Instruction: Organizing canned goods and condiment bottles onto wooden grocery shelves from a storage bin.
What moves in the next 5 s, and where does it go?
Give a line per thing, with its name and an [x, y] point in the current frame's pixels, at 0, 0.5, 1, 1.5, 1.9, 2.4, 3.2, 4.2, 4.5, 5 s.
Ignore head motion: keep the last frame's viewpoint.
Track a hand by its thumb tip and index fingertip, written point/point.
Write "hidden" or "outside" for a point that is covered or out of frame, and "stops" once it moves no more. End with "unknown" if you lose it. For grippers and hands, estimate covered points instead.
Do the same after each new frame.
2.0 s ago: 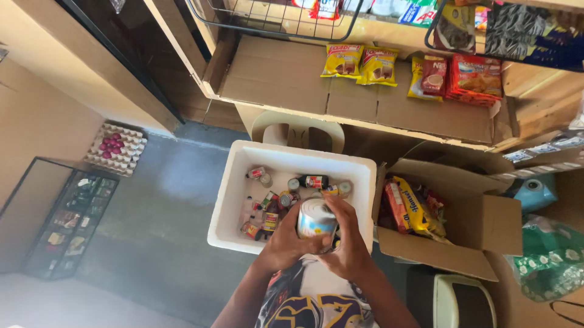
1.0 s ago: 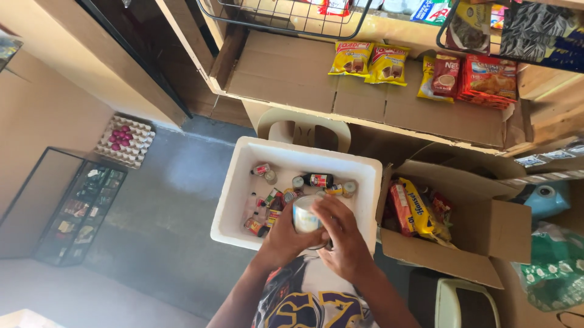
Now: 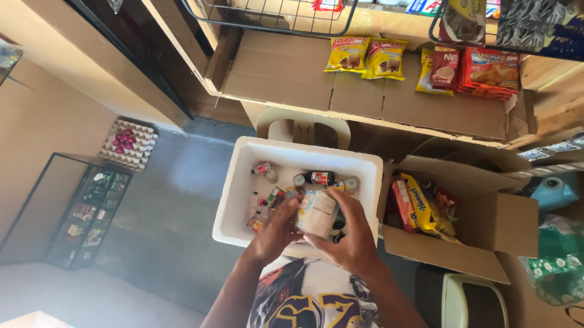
light blue Doreen milk can: [317, 214] [319, 220] [320, 216] [315, 205] [327, 138] outside outside outside outside outside
left hand: [292, 202]/[308, 198] [305, 214]/[321, 205] [332, 241]/[320, 194] [326, 227]/[306, 176] [339, 164]/[302, 103] outside outside outside outside outside
right hand: [310, 238]/[333, 189] [306, 244]/[334, 188] [310, 241]/[339, 195] [305, 234]/[333, 182] [315, 175]/[359, 111] outside outside outside outside outside

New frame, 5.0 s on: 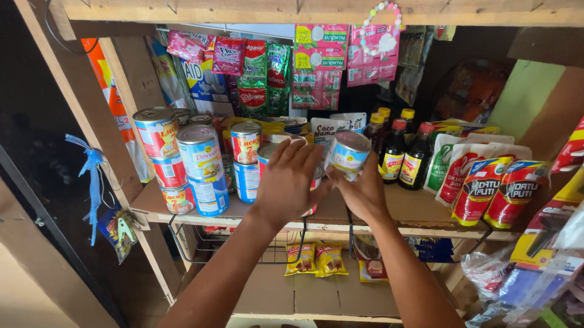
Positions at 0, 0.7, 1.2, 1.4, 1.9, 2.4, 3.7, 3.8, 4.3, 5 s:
light blue Doreen milk can: [348, 155] [336, 191] [332, 195] [331, 194] [331, 194] [331, 198] [318, 196] [318, 196] [308, 193] [300, 197]
short stack of two red cans: [304, 191] [304, 191] [304, 191] [304, 191] [304, 191] [307, 177] [308, 167] stops
left hand: [329, 185]/[317, 143] [306, 178]/[308, 155] [309, 175]/[308, 153] [300, 175]/[306, 149] [326, 213]/[293, 187] [330, 208]/[298, 188] [296, 214]/[262, 184] [284, 210]/[252, 179] [284, 214]/[248, 180] [286, 205]/[253, 178]
right hand: [327, 171]/[350, 151] [324, 208]/[348, 176] [318, 212]/[343, 177] [318, 211]/[343, 178] [317, 207]/[344, 172] [318, 201]/[324, 171] [306, 205]/[331, 170] [305, 203]/[326, 172] [291, 202]/[318, 175] [299, 186]/[329, 163]

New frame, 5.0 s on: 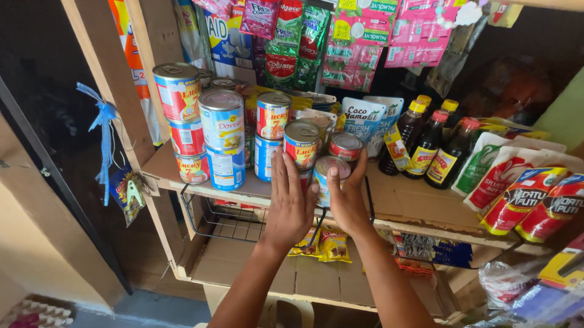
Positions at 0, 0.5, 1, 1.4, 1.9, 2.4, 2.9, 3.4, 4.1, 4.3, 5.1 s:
left hand: [316, 186]/[285, 154] [308, 164]/[282, 136] [305, 167]/[279, 136] [307, 172]/[276, 142] [309, 177]/[283, 147] [306, 188]/[273, 163] [257, 322]/[256, 314] outside outside outside outside
right hand: [333, 168]/[364, 148] [354, 164]/[359, 149] [351, 161]/[352, 143] [335, 163]/[357, 144] [318, 190]/[363, 154] [316, 192]/[366, 156] [277, 314]/[277, 304] outside outside outside outside

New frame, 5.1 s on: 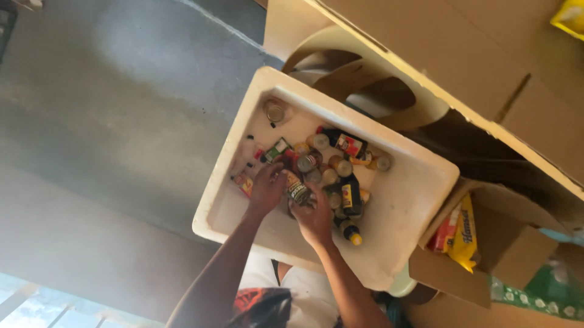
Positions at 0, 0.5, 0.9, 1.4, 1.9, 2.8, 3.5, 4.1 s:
green Fresca tuna can: [295, 188] [320, 257] [385, 319] outside outside outside outside outside
left hand: [283, 174]/[277, 165] [308, 235]/[311, 236] [373, 297]/[369, 312] [365, 295]/[367, 295] [314, 310]/[338, 304] [320, 318]/outside outside/[334, 301] outside/[340, 326]
right hand: [292, 206]/[305, 187] [332, 243]/[327, 228] [397, 274]/[375, 265] [416, 288]/[393, 265] [371, 316]/[361, 281] [389, 308]/[369, 277] outside/[394, 322] outside/[390, 324]

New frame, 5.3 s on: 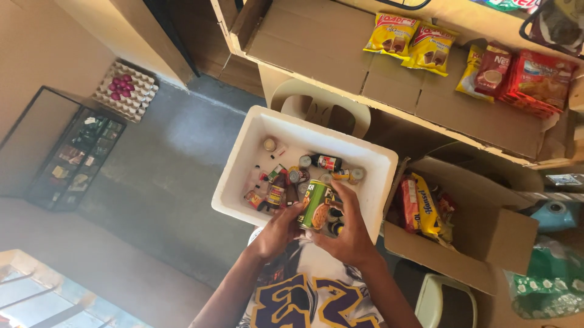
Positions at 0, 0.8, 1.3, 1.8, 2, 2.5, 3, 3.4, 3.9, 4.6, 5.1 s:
left hand: [297, 204]/[315, 206] [312, 220]/[318, 206] [305, 212]/[309, 198] [317, 214]/[309, 191] [314, 213]/[314, 201] [313, 212]/[312, 200] [314, 218]/[318, 204] [325, 227]/[320, 199] [318, 229]/[315, 189] [291, 192]/[309, 185] [315, 217]/[308, 179]
right hand: [311, 234]/[334, 180] [312, 236]/[332, 181] [310, 235]/[334, 180] [312, 231]/[329, 179] [310, 230]/[329, 178] [310, 229]/[329, 178] [313, 232]/[334, 179] [314, 227]/[337, 184] [310, 233]/[324, 188] [313, 229]/[328, 198] [319, 222]/[331, 197]

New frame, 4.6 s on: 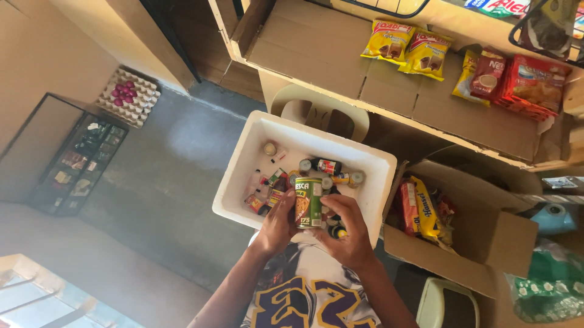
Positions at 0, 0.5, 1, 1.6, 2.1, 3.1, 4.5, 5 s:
green Fresca tuna can: [308, 202] [305, 200] [330, 206] [471, 48] outside outside outside outside
left hand: [289, 193]/[307, 186] [312, 217]/[305, 180] [335, 228]/[334, 185] [474, 89]/outside outside outside outside outside
right hand: [311, 230]/[325, 198] [317, 222]/[328, 197] [324, 221]/[338, 191] [419, 102]/[476, 51] outside outside outside outside

